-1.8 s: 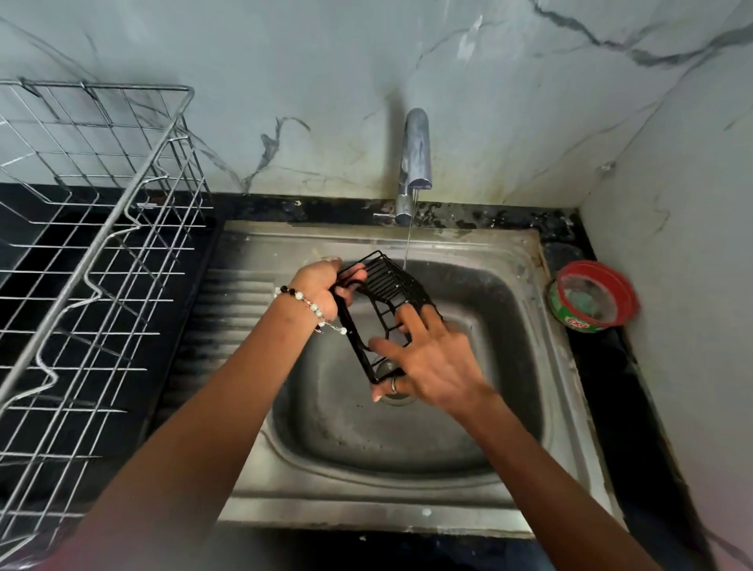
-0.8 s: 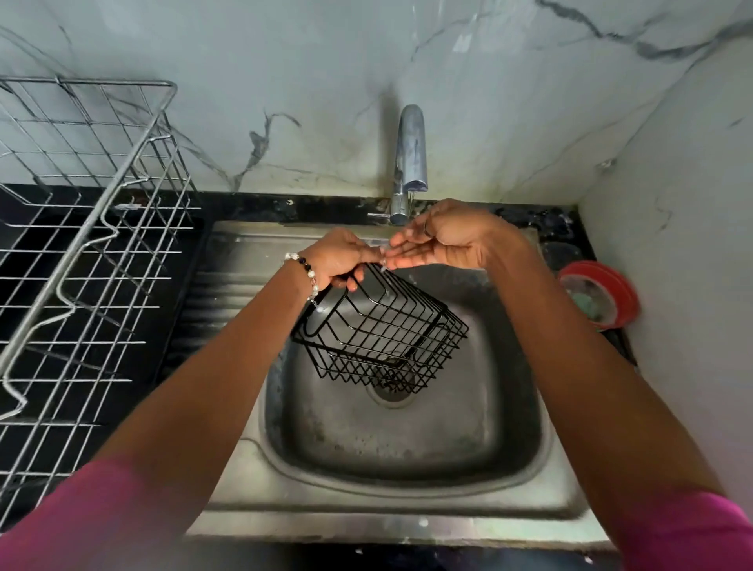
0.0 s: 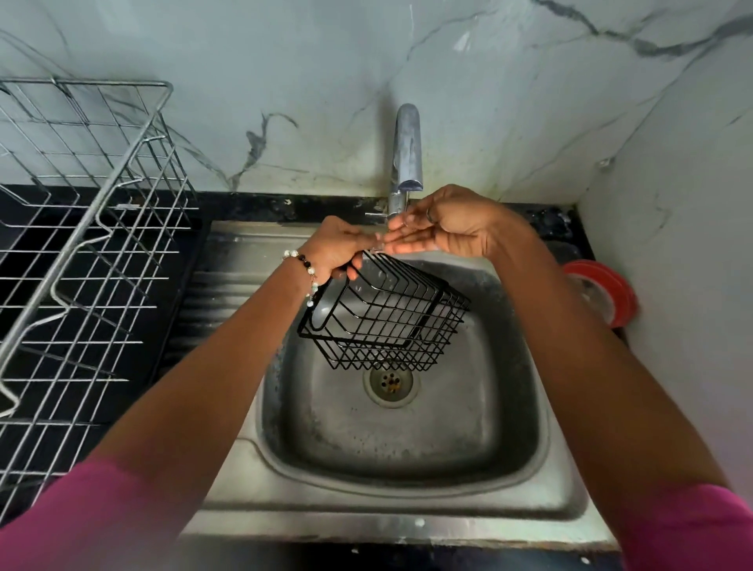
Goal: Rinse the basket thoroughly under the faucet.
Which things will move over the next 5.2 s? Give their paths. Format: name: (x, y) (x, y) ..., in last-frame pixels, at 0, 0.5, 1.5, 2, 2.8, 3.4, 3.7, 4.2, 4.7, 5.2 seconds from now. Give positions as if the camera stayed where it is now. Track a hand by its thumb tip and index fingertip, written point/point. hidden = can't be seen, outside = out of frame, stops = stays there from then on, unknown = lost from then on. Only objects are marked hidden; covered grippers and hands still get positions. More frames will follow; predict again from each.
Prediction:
black wire basket: (385, 313) (356, 318) (362, 310) (365, 307) (352, 289) (379, 308) (396, 315) (390, 336) (395, 334) (407, 319)
left hand: (380, 238)/(378, 247) (329, 251)/(336, 253) (294, 280)/(298, 273) (285, 289)/(286, 291) (275, 300)/(284, 296) (283, 242)/(301, 260) (319, 250)/(345, 268) (342, 265)/(372, 286) (355, 264)/(390, 278) (352, 259)/(393, 262)
right hand: (411, 230)/(392, 233) (394, 232)/(373, 235) (408, 254)/(382, 260) (412, 243)/(384, 237) (403, 268)/(392, 263) (390, 271)/(388, 272) (398, 261)/(390, 273) (411, 221)/(398, 226) (399, 236)/(379, 244) (407, 233)/(390, 240)

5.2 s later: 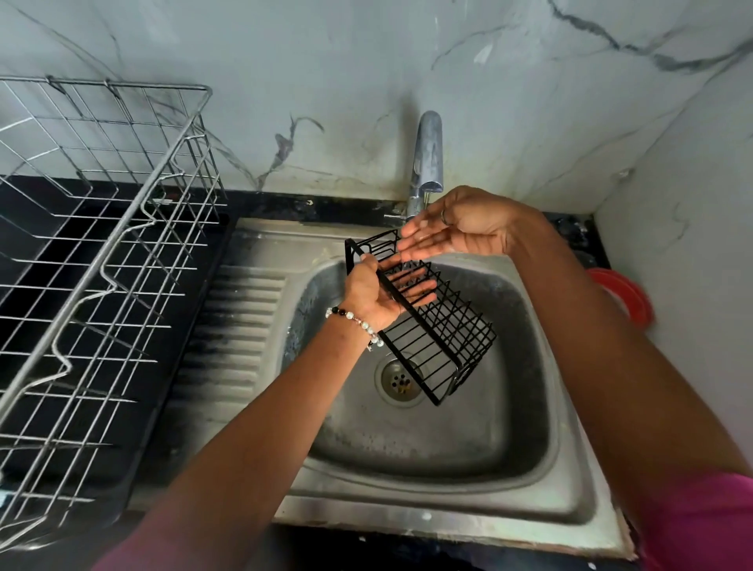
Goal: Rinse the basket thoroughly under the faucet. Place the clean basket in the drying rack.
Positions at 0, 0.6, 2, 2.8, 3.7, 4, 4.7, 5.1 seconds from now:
black wire basket: (421, 318) (387, 305) (388, 312) (402, 309) (416, 305) (413, 320) (400, 319) (403, 320)
left hand: (371, 257)/(410, 262) (337, 257)/(373, 251) (313, 278)/(350, 266) (313, 288)/(346, 309) (358, 292)/(359, 313) (332, 319)/(337, 320) (323, 310)/(327, 301) (327, 312)/(329, 301)
right hand: (425, 233)/(409, 240) (437, 244)/(416, 249) (409, 284)/(417, 302) (421, 282)/(421, 280) (451, 341)/(436, 332) (443, 374)/(428, 356) (406, 233)/(384, 207) (407, 212)/(408, 208)

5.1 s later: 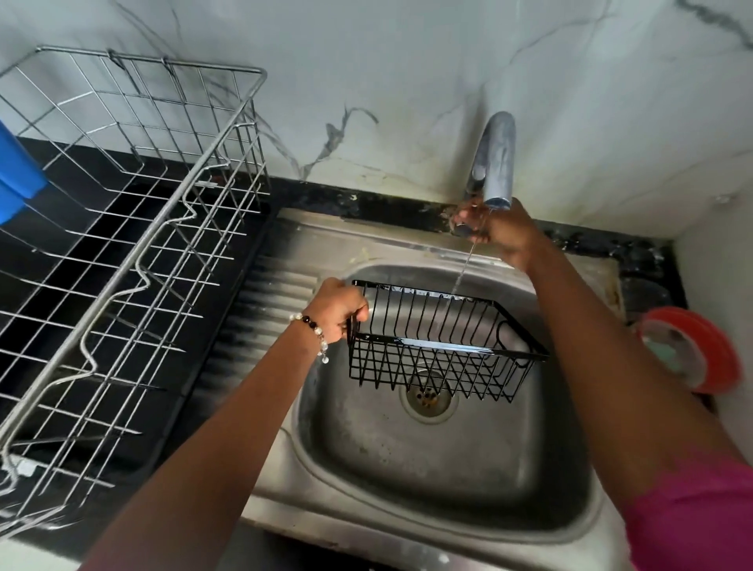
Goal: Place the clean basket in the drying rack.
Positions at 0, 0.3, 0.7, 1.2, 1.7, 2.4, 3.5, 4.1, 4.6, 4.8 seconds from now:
black wire basket: (441, 339) (437, 340) (454, 357) (493, 324) (485, 347) (462, 364) (437, 399) (459, 367) (424, 273) (274, 197)
left hand: (361, 318)/(364, 309) (356, 318)/(362, 308) (365, 319)/(390, 288) (358, 226)/(394, 259) (385, 258)/(409, 251) (383, 289)/(382, 297) (367, 330)/(364, 339) (355, 279)/(375, 325) (228, 70)/(288, 165) outside
right hand: (459, 221)/(461, 217) (485, 224)/(482, 213) (519, 340)/(519, 358) outside/(661, 316) (642, 312)/(577, 308) (597, 350)/(569, 313) (534, 375)/(507, 385) (613, 342)/(530, 349) (645, 210)/(548, 230) (558, 92)/(471, 139)

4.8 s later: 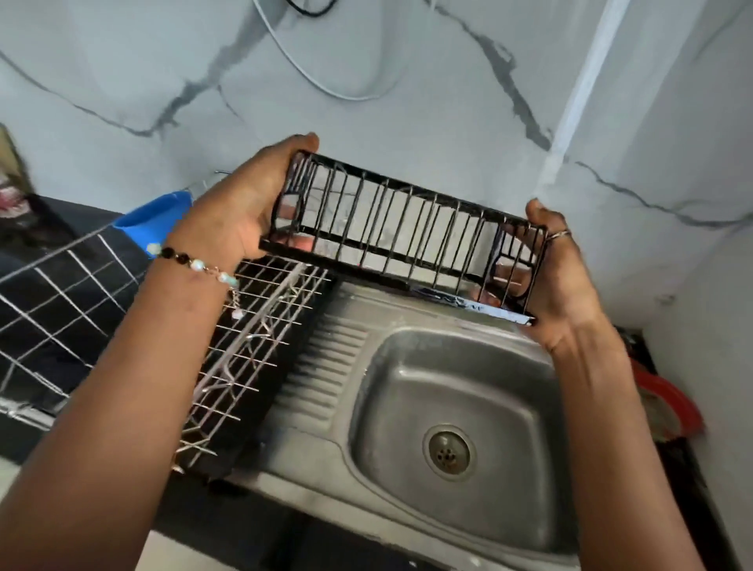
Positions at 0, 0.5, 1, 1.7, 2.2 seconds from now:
black wire basket: (406, 237) (154, 218) (184, 273) (217, 308) (213, 308)
left hand: (320, 140)/(322, 180) (65, 180)/(82, 202) (112, 257)/(122, 267) (153, 309)/(157, 328) (147, 317)/(152, 324)
right hand: (525, 204)/(491, 223) (208, 148)/(216, 163) (230, 205)/(235, 212) (239, 240)/(250, 245) (234, 251)/(243, 250)

